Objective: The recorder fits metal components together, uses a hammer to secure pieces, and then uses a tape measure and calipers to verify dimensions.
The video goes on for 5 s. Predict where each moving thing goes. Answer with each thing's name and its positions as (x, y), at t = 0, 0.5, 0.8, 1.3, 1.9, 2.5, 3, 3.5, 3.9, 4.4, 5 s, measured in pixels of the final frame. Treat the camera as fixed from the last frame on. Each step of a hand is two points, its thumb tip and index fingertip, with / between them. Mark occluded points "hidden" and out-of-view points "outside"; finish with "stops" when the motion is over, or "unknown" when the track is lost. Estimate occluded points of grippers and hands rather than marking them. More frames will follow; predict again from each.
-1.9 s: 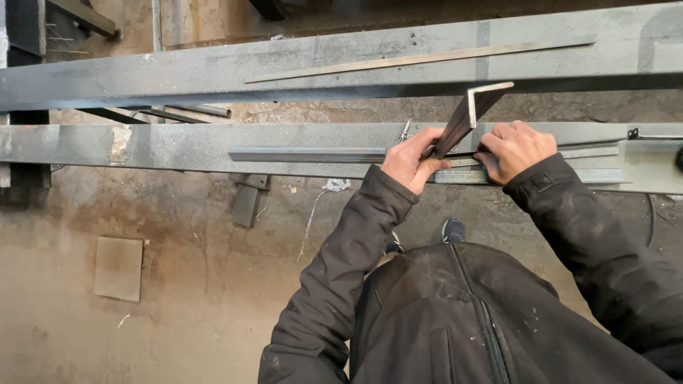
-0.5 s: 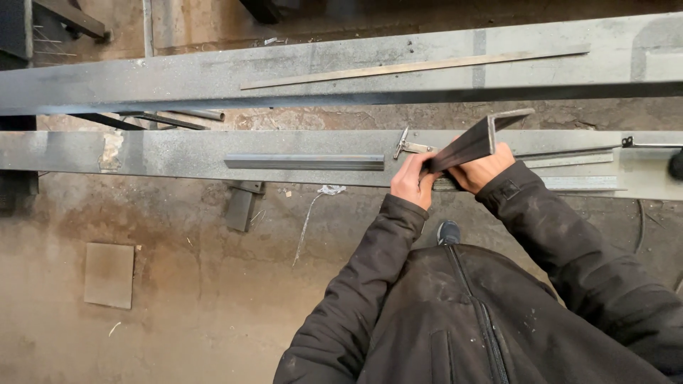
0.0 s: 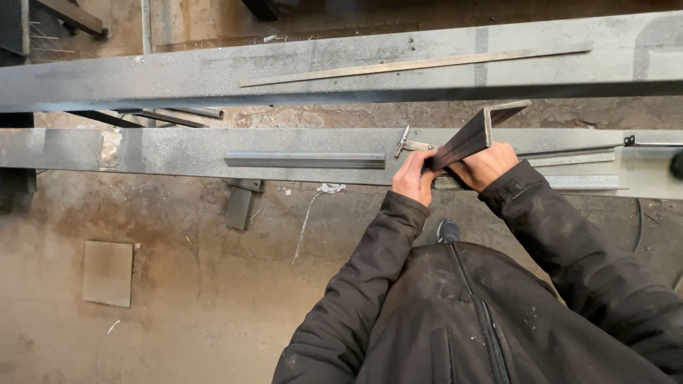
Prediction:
steel angle bar: (470, 139) (465, 142) (459, 146) (452, 145) (452, 149) (447, 148) (444, 150) (444, 151) stops
thin dark-edged metal profile: (534, 160) (518, 162) (520, 161) (518, 162) stops
left hand: (443, 167)/(437, 153) (434, 176)/(436, 156) (432, 176)/(436, 157) stops
right hand: (453, 160)/(460, 159) (564, 162)/(565, 135) (583, 160)/(581, 136) (576, 157)/(569, 146) stops

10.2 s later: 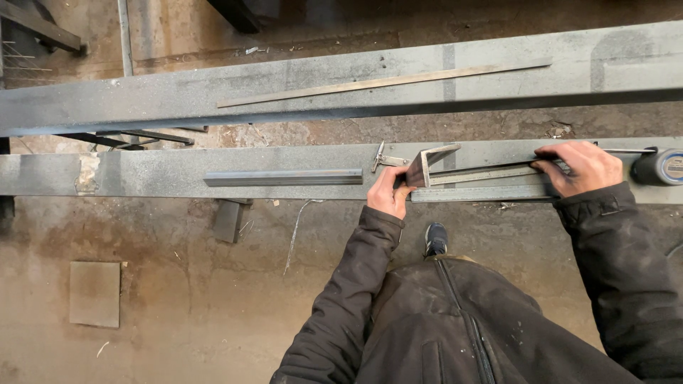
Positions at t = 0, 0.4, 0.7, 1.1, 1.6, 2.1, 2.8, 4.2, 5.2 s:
steel angle bar: (419, 169) (418, 166) (418, 165) (416, 165) (414, 164) (412, 163) (449, 163) (403, 200) (283, 168)
thin dark-edged metal profile: (491, 172) (492, 171) (479, 188) stops
left hand: (406, 189)/(408, 171) (405, 190)/(408, 171) (404, 189)/(406, 172) (404, 190)/(406, 171) (402, 190)/(406, 173) (403, 189)/(406, 172) (374, 193)/(374, 173) (316, 192)/(316, 178) (232, 175)/(230, 163)
right hand: (542, 161)/(544, 147) (539, 163)/(547, 142) (558, 164)/(568, 147) (562, 177)/(571, 164) (542, 189)/(547, 175) (575, 185)/(584, 173) (421, 191)/(430, 134) (478, 200)/(459, 188) (347, 174)/(342, 182)

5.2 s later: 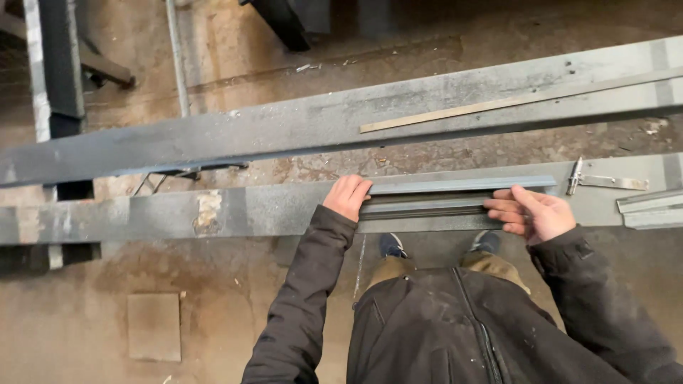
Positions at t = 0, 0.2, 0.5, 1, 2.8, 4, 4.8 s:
steel angle bar: (454, 187) (445, 189) (438, 193) (437, 185) (449, 171) (464, 170) (467, 175)
tape measure: hidden hidden hidden hidden hidden (584, 185) (603, 181)
left hand: (368, 196)/(369, 183) (370, 200)/(372, 185) (369, 205)/(372, 189) (368, 202)/(369, 187) (377, 194)/(375, 183) (360, 192)/(354, 183) (364, 194)/(364, 186)
right hand: (515, 189)/(498, 197) (522, 190)/(525, 175) (511, 198)/(513, 179) (504, 189)/(504, 170) unknown

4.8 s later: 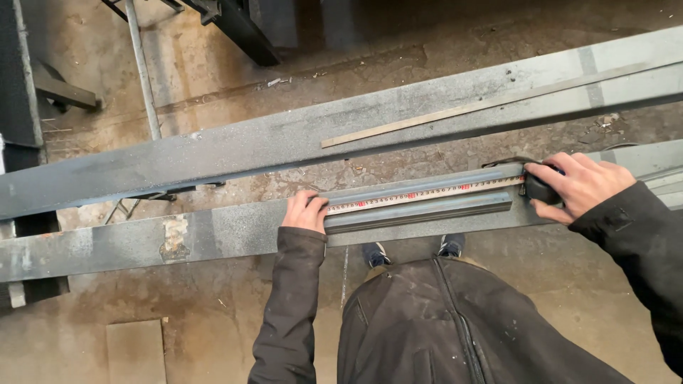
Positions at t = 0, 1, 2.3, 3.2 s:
tape measure: (542, 183) (538, 182) (537, 171) (539, 165)
left hand: (325, 212)/(325, 203) (378, 201)/(384, 187) (380, 187)/(393, 168) (390, 196)/(394, 176)
right hand: (540, 198)/(534, 162) (537, 194)/(533, 159) (535, 182)/(533, 148) (532, 173)/(535, 145)

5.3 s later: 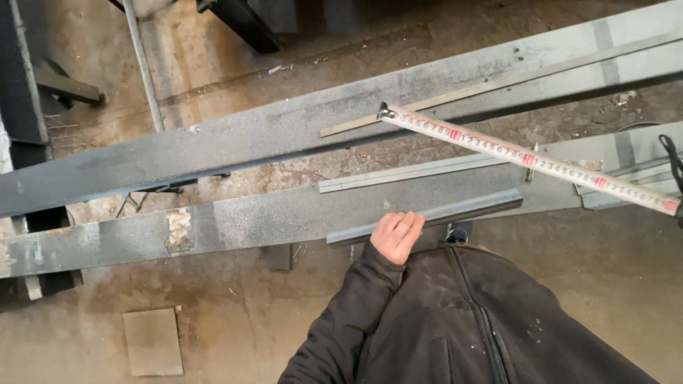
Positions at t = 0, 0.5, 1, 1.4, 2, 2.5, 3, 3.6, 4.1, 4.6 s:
steel angle bar: (426, 217) (421, 226) (435, 228) (414, 222) (416, 219) (418, 220) stops
tape measure: hidden hidden (591, 220) (560, 219) (557, 217) (558, 220) (557, 219) (554, 222) (564, 226) (567, 230)
left hand: (425, 224)/(425, 217) (425, 240)/(426, 230) (417, 228)/(421, 234) (383, 225)/(377, 235) (373, 234)/(366, 228) (370, 233)/(368, 229) stops

